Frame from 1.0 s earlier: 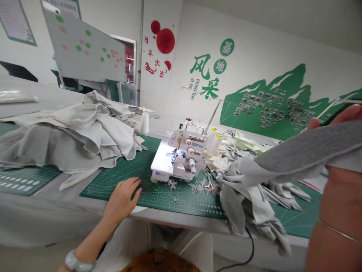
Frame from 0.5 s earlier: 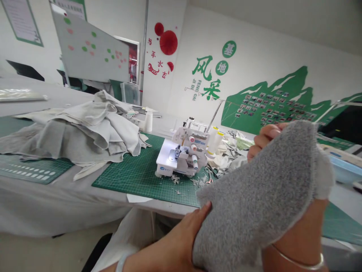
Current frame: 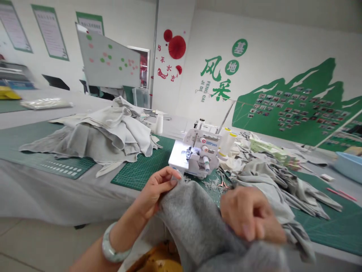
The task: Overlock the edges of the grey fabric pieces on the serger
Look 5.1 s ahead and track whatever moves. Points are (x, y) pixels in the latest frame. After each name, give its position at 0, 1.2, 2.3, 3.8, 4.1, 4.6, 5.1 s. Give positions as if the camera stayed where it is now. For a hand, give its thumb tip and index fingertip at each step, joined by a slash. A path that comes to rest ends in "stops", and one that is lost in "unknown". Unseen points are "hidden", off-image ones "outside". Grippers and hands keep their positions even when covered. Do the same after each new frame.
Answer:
grey fabric piece: (204, 230) (166, 158) (159, 178) (164, 179) stops
left hand: (183, 185)/(182, 183) (136, 87)/(129, 87) (180, 151)/(179, 153) (186, 164)/(190, 160) (186, 162)/(188, 159) (184, 161)/(188, 160) (182, 131)/(184, 133)
right hand: (231, 214)/(224, 221) (207, 170)/(207, 175) (190, 161)/(189, 162) (182, 182)/(180, 180) (182, 182)/(180, 178) (186, 167)/(185, 162) (184, 168)/(185, 163)

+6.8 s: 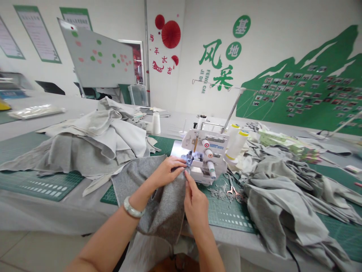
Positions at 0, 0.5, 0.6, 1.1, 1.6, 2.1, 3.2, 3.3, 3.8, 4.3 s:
grey fabric piece: (160, 199) (161, 200) (160, 199) (160, 200) (159, 200) (158, 200) (157, 196) (158, 196) (156, 195) (153, 182)

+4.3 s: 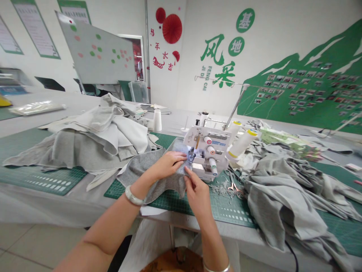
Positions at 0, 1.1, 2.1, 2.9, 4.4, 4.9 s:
grey fabric piece: (156, 178) (151, 162) (151, 161) (150, 161) (166, 165) (169, 164)
right hand: (187, 177)/(184, 169) (186, 181)/(184, 169) (182, 183)/(183, 170) stops

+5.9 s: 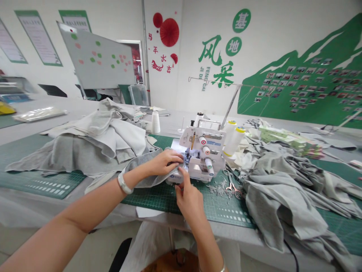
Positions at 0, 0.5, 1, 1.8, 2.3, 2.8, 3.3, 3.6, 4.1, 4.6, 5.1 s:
grey fabric piece: (155, 171) (152, 170) (150, 171) (158, 204) (161, 204) (159, 202) (161, 199) (161, 197) (162, 196) (162, 197) (165, 200)
left hand: (180, 165)/(185, 165) (180, 169)/(187, 168) (181, 170)/(188, 168) (181, 171)/(186, 164) (182, 176)/(189, 168) (181, 176)/(185, 168) (178, 162)/(182, 161) (182, 131)/(183, 137) (195, 131)/(195, 133) (177, 148)/(177, 151) (182, 166)/(186, 165)
right hand: (180, 186)/(179, 169) (178, 187)/(181, 186) (143, 181)/(141, 183) (164, 241)/(158, 226) (177, 224)/(174, 215) (180, 180)/(181, 169) (182, 177)/(181, 170) (181, 178)/(180, 171) (182, 178)/(180, 171) (181, 180)/(181, 170) (180, 188)/(182, 175)

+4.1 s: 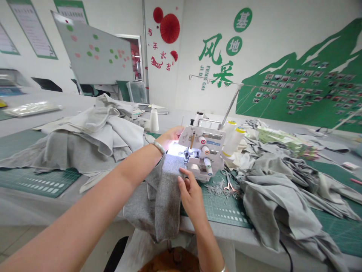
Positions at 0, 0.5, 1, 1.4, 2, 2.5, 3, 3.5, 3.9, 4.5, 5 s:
left hand: (194, 131)/(193, 133) (175, 148)/(175, 151) (179, 166)/(184, 165) (179, 167)/(184, 165) (175, 167)/(183, 164) (175, 170)/(184, 165) (173, 168)/(184, 163) (171, 168)/(183, 165) (172, 169)/(183, 166) (170, 167)/(182, 164) (169, 167)/(182, 165)
right hand: (180, 178)/(178, 171) (179, 180)/(179, 170) (178, 189)/(179, 175) (179, 190)/(177, 177) (180, 190)/(179, 178) (180, 192)/(177, 180) (183, 190)/(180, 180) (181, 188)/(179, 179) stops

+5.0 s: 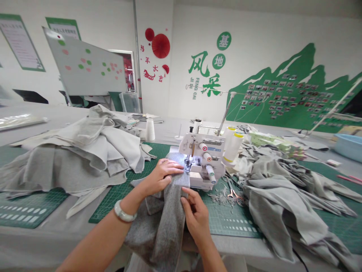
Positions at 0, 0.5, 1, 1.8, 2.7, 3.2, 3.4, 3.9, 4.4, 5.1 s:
grey fabric piece: (162, 216) (161, 215) (161, 215) (162, 214) (162, 213) (163, 207) (163, 206) (163, 203) (164, 199) (165, 197)
left hand: (172, 177)/(186, 174) (171, 179)/(186, 175) (178, 182)/(183, 177) (177, 179)/(186, 178) (175, 178)/(186, 180) (178, 180)/(185, 178) (176, 178)/(184, 176) (179, 182)/(186, 179) (172, 179)/(185, 181) (176, 182)/(185, 180)

